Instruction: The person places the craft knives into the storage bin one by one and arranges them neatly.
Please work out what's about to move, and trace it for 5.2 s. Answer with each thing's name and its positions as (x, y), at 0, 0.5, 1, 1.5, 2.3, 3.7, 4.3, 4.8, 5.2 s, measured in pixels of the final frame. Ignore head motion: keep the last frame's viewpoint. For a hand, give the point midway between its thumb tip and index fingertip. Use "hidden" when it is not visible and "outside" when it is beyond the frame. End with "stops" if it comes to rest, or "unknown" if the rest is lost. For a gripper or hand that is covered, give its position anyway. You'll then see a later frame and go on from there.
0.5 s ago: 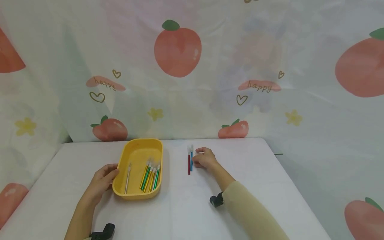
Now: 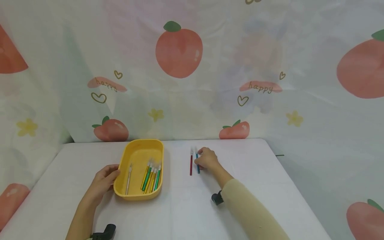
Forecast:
blue craft knife: (197, 161) (198, 159) (192, 159) (176, 157) (145, 162) (134, 178) stops
right hand: (204, 157) (205, 157) (198, 155) (182, 155) (151, 162) (142, 176) (140, 173) (180, 151) (193, 154)

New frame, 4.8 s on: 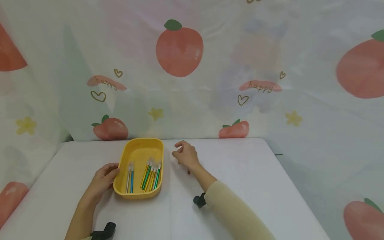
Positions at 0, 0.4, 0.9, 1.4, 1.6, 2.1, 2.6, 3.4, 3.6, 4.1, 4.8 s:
red craft knife: (190, 161) (190, 162) (192, 164) (191, 158) (190, 155) (191, 157) (194, 159) (195, 164) (193, 163) (185, 166) (170, 165)
right hand: (180, 150) (192, 153) (196, 154) (195, 147) (195, 146) (195, 151) (197, 149) (198, 158) (197, 161) (191, 160) (175, 159)

